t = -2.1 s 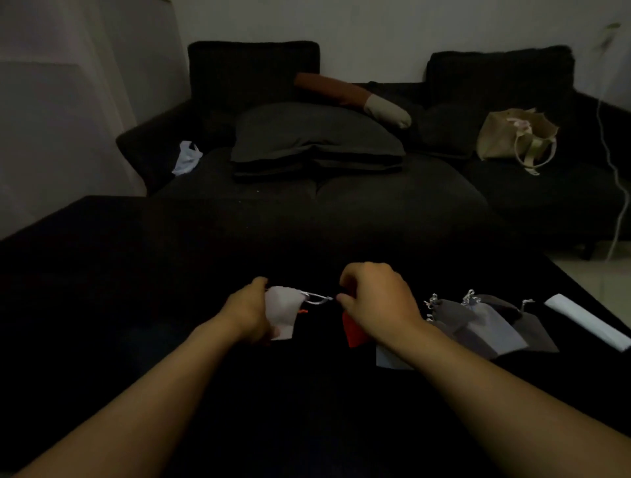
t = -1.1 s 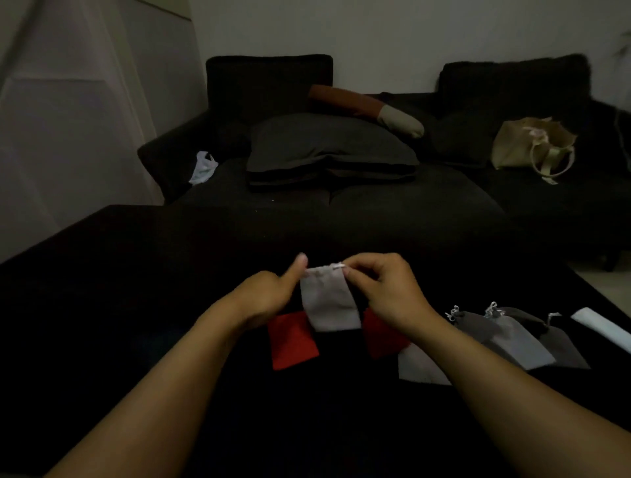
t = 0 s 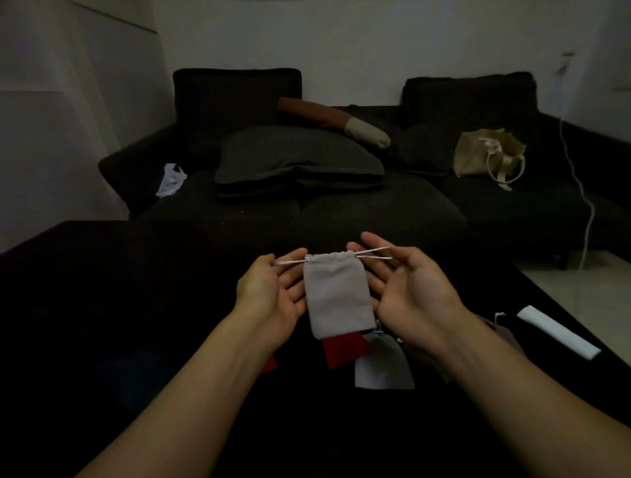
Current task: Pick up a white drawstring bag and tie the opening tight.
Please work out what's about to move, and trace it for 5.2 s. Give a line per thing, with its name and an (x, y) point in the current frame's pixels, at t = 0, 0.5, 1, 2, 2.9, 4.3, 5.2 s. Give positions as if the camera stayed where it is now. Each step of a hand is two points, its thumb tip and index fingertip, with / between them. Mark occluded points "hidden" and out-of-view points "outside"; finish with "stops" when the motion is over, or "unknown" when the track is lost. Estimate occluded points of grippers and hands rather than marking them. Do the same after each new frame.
white drawstring bag: (338, 294) (337, 278) (342, 330) (344, 354) (340, 355) (332, 344) (333, 276)
left hand: (276, 256)/(309, 255) (267, 247)/(264, 263) (301, 247)/(311, 261) (365, 271)/(367, 294) (341, 267)/(357, 288) (340, 255)/(351, 261) (299, 237)/(303, 250)
right hand: (384, 247)/(358, 238) (412, 253)/(428, 268) (398, 237)/(402, 261) (354, 251)/(344, 261) (349, 276)/(347, 264) (339, 269)/(336, 276) (370, 253)/(360, 263)

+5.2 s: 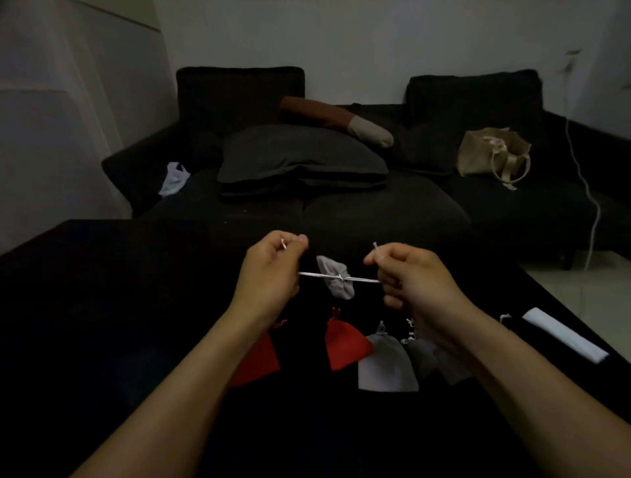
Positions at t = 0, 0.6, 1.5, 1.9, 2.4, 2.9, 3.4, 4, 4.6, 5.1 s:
white drawstring bag: (336, 277) (343, 299) (333, 342) (332, 363) (341, 329) (339, 329) (346, 323) (374, 361) (363, 388) (364, 331)
left hand: (303, 238)/(307, 251) (340, 292)/(344, 299) (338, 282)/(350, 286) (344, 306)/(353, 311) (343, 269)/(361, 280) (344, 280)/(349, 274) (344, 284)/(344, 261) (360, 313)/(360, 276) (361, 331)/(368, 292) (351, 283)/(360, 262)
right hand: (374, 254)/(364, 265) (350, 293)/(353, 313) (347, 288)/(343, 281) (343, 313)/(345, 308) (355, 264)/(360, 270) (354, 268)/(348, 271) (348, 282)/(341, 276) (362, 296)/(355, 298) (364, 307)/(354, 292) (359, 282)/(351, 287)

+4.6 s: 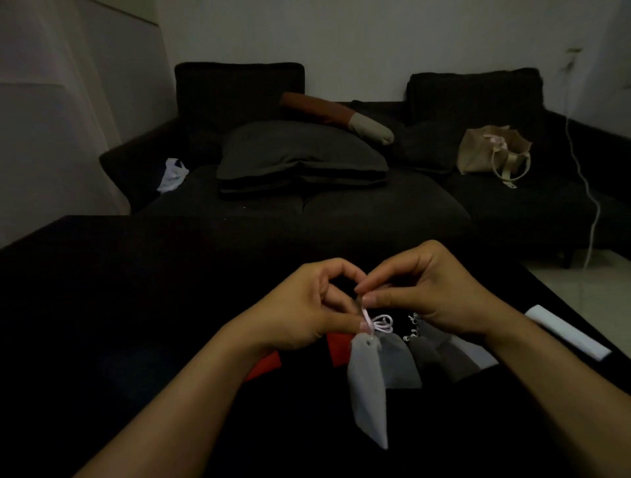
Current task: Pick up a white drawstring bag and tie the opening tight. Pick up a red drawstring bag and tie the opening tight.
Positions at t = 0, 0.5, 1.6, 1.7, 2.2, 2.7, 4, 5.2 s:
white drawstring bag: (368, 384) (369, 326) (360, 317) (350, 318) (366, 323) (371, 324) (345, 353) (344, 350)
red drawstring bag: (265, 365) (265, 365) (265, 365) (265, 365) (265, 365) (265, 365) (263, 350) (343, 276)
left hand: (366, 327)/(372, 287) (355, 278)/(364, 257) (346, 272)/(348, 265) (346, 271)/(355, 263) (354, 275)/(365, 260) (354, 274)/(363, 266) (274, 360)/(246, 326) (294, 229)/(305, 265)
right hand: (368, 303)/(358, 288) (364, 277)/(355, 282) (357, 276)/(340, 289) (357, 266)/(350, 288) (360, 266)/(347, 276) (359, 267)/(357, 279) (332, 332)/(352, 325) (382, 241)/(389, 259)

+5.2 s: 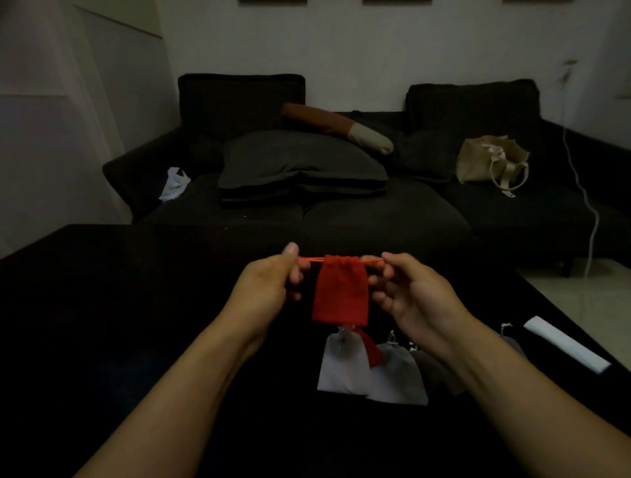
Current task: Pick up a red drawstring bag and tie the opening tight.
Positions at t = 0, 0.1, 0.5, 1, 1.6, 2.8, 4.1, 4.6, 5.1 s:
red drawstring bag: (341, 291) (340, 270) (340, 291) (326, 307) (373, 352) (325, 330) (357, 335) (355, 308) (348, 311)
left hand: (294, 242)/(304, 279) (276, 236)/(284, 262) (288, 233)/(300, 260) (316, 249)/(310, 235) (351, 269)/(343, 308) (341, 277)/(346, 276) (340, 279)/(342, 264) (326, 264)/(337, 263) (329, 276)/(339, 292)
right hand: (381, 255)/(387, 273) (387, 252)/(385, 259) (378, 241)/(384, 263) (347, 270)/(337, 252) (355, 267)/(342, 269) (333, 307)/(326, 294) (348, 281)/(339, 288) (375, 247)/(352, 261) (368, 255)/(380, 273)

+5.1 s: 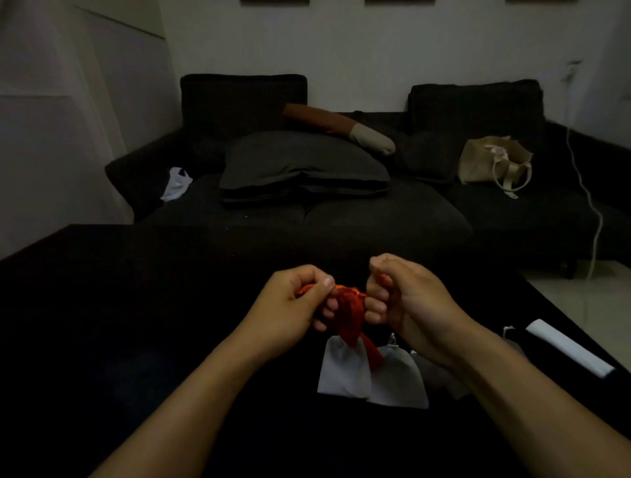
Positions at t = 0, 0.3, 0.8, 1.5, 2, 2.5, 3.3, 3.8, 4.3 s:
red drawstring bag: (348, 314) (350, 319) (341, 345) (346, 344) (329, 360) (326, 333) (340, 332) (337, 352) (355, 339)
left hand: (330, 278)/(340, 294) (342, 290)/(347, 313) (338, 286)/(340, 314) (330, 274)/(342, 291) (344, 301)/(353, 309) (340, 280)/(349, 292) (340, 279)/(332, 270) (339, 303)/(344, 282) (344, 285)/(347, 260)
right hand: (368, 257)/(381, 276) (352, 284)/(348, 284) (343, 293)/(354, 316) (345, 292)/(341, 281) (343, 311)/(342, 302) (351, 278)/(355, 285) (353, 278)/(345, 273) (338, 296)/(326, 285) (350, 278)/(345, 282)

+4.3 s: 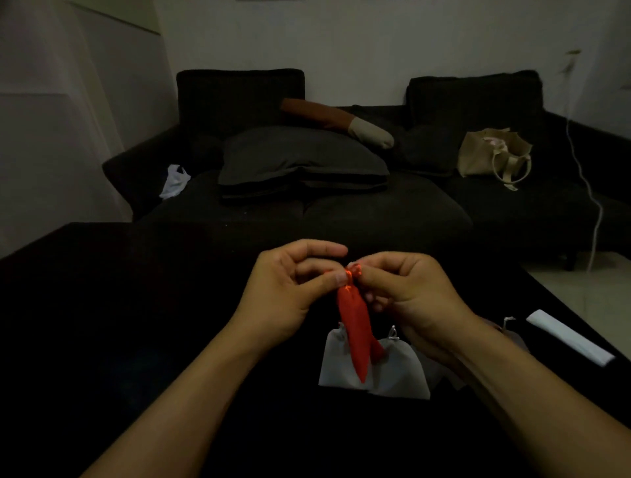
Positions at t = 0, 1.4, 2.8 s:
red drawstring bag: (356, 330) (357, 338) (371, 329)
left hand: (344, 277)/(346, 251) (350, 293)/(360, 281) (347, 294)/(348, 297)
right hand: (350, 270)/(345, 274) (347, 270)/(349, 294) (364, 281)/(358, 302)

